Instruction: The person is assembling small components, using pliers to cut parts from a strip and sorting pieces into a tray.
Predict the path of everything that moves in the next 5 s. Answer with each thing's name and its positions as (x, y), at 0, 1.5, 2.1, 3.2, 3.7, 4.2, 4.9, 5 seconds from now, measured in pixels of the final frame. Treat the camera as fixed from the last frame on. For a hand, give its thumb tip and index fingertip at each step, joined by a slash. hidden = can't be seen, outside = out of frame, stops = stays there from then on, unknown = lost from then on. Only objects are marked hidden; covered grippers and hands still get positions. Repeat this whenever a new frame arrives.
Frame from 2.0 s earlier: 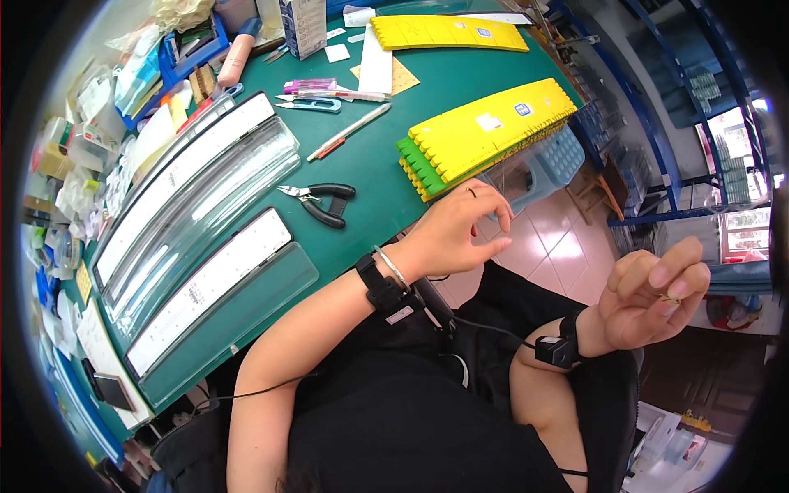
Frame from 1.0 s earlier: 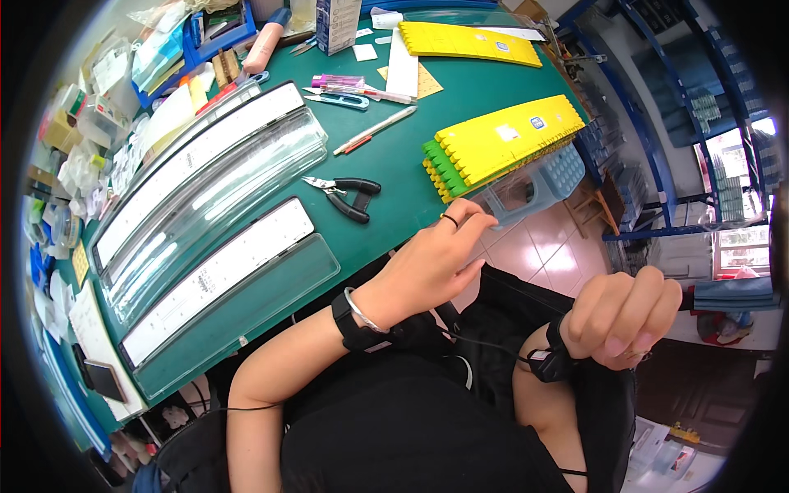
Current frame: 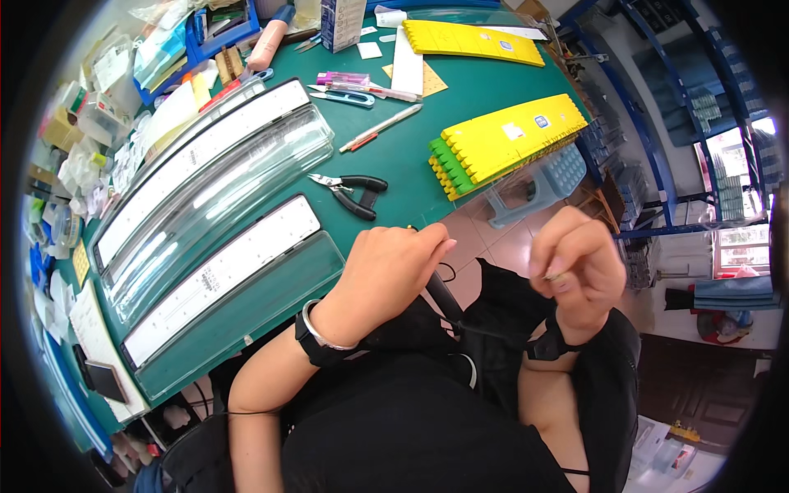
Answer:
small metal fishing hook on thin line: (556, 279) (519, 142) (513, 157) hidden hidden hidden hidden hidden
left hand: (447, 247)/(434, 246) (357, 223)/(350, 234) (334, 286)/(331, 294) (250, 273)/(252, 297) (255, 264)/(255, 291) (267, 260)/(263, 287) (246, 297)/(244, 318) (248, 307)/(244, 325)
right hand: (543, 277)/(549, 267) (514, 146)/(524, 147) (533, 148)/(531, 155) (501, 196)/(511, 199) (538, 190)/(548, 200) (544, 197)/(547, 198) (503, 203)/(520, 198) (499, 196)/(516, 192)

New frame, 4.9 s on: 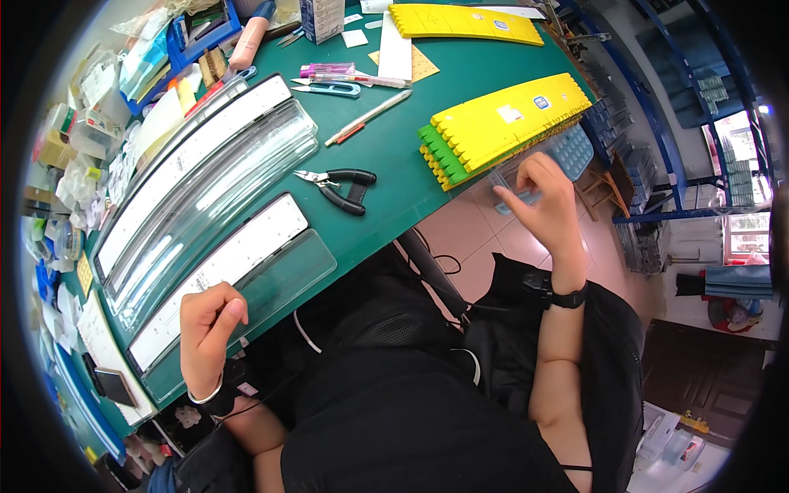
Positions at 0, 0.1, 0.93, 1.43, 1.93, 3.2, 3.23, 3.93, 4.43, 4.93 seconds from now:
left hand: (238, 300)/(238, 320) (239, 310)/(239, 327) (291, 316)/(281, 328) (280, 348)/(264, 357) (279, 346)/(265, 353) (274, 345)/(256, 349) (272, 344)/(254, 349) (245, 326)/(229, 338) (248, 323)/(231, 337) (252, 318)/(234, 333)
right hand: (504, 191)/(523, 185) (499, 184)/(517, 179) (513, 185)/(522, 181) (490, 207)/(490, 218) (500, 182)/(489, 190) (507, 171)/(502, 189) (508, 172)/(503, 189) (508, 184)/(504, 190) (539, 177)/(532, 180) (515, 188)/(513, 182)

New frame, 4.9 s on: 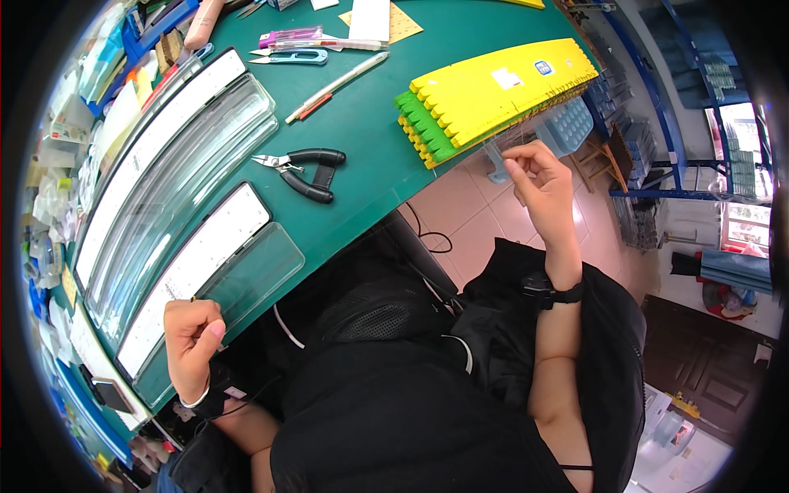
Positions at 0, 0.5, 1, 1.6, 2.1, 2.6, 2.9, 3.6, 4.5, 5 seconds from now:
left hand: (222, 323)/(209, 338) (222, 325)/(208, 338) (242, 323)/(223, 333) (249, 320)/(230, 330) (247, 319)/(228, 330) (256, 296)/(251, 315) (241, 283)/(249, 297) (163, 312)/(170, 329) (217, 334)/(199, 342) (221, 334)/(200, 340)
right hand: (511, 162)/(509, 156) (504, 166)/(507, 158) (513, 157)/(514, 154) (543, 136)/(532, 134) (540, 136)/(532, 136) (532, 151)/(537, 147) (533, 154)/(537, 149) (527, 164)/(525, 173) (608, 163)/(589, 180) (516, 166)/(522, 154)

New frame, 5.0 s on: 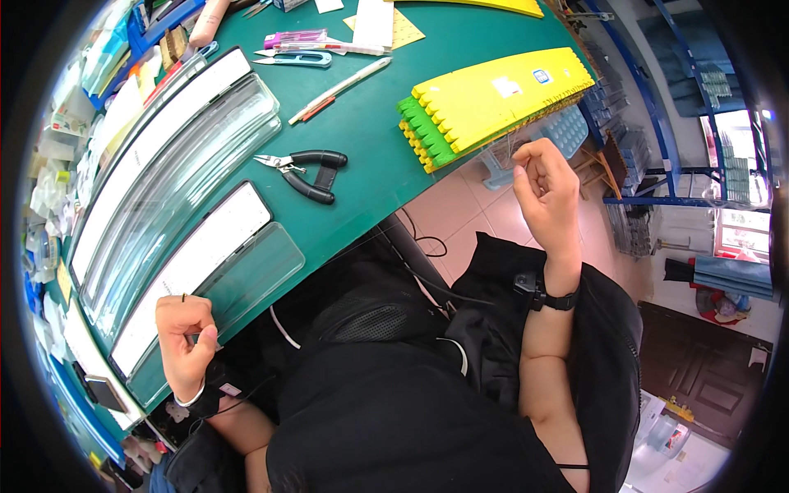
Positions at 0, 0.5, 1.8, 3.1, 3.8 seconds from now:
small metal fishing hook on thin line: hidden (501, 167) (536, 147) (537, 143) (542, 140)
right hand: (514, 172)/(521, 161) (508, 176)/(511, 166) (543, 148)/(544, 143) stops

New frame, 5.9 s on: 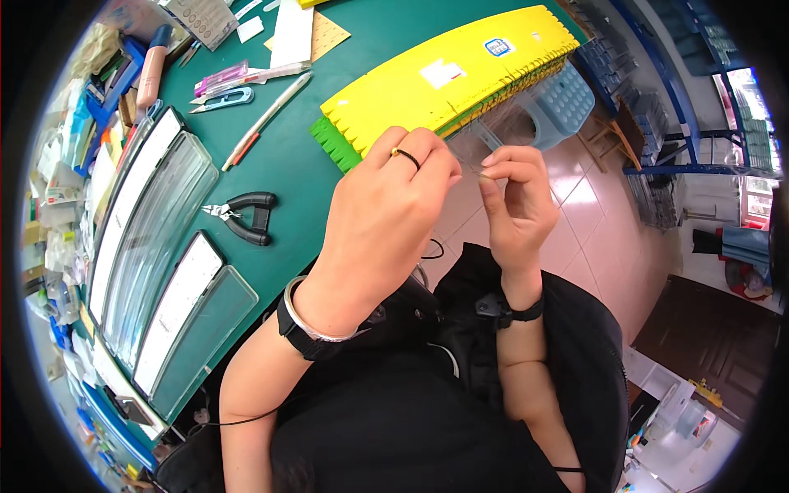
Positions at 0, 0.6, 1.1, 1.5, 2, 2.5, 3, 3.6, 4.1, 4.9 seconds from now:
small metal fishing hook on thin line: (480, 174) (463, 171) (463, 197) (454, 207) (450, 207) (446, 206) (442, 206) (440, 213) stops
left hand: (441, 183)/(443, 173) (445, 194)/(447, 185) (441, 208)/(448, 199) (429, 216)/(439, 208) (415, 212)/(434, 199) (427, 200)/(429, 192) (419, 213)/(419, 206) (417, 222)/(423, 213) stops
right hand: (475, 178)/(484, 171) (452, 180)/(461, 169) (449, 180)/(474, 166) (461, 168)/(473, 158) (462, 166)/(471, 158) (460, 169)/(473, 161) (486, 181)/(504, 166) (457, 174)/(465, 168) (454, 181)/(453, 175) (464, 170)/(470, 169)

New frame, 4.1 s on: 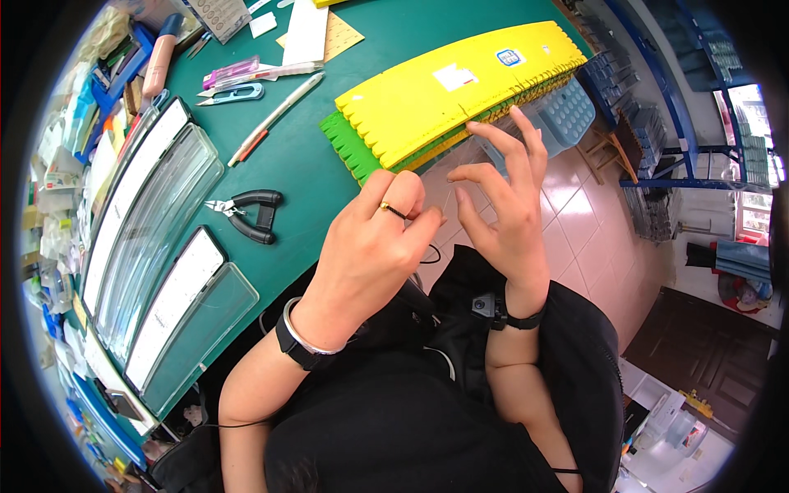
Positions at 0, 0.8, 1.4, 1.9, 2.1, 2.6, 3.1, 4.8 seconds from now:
left hand: (421, 226)/(428, 217) (421, 228)/(429, 216) (426, 226)/(428, 219) (428, 232)/(433, 222) (439, 229)/(437, 214) (434, 217)/(439, 204) (439, 222)/(442, 214) (473, 175)/(471, 182)
right hand: (461, 188)/(461, 182) (471, 178)/(477, 178) (476, 169)/(485, 162) (460, 160)/(460, 160) (470, 159)/(466, 159) (460, 155)/(463, 156) (460, 159)/(463, 159) (493, 171)/(493, 169)

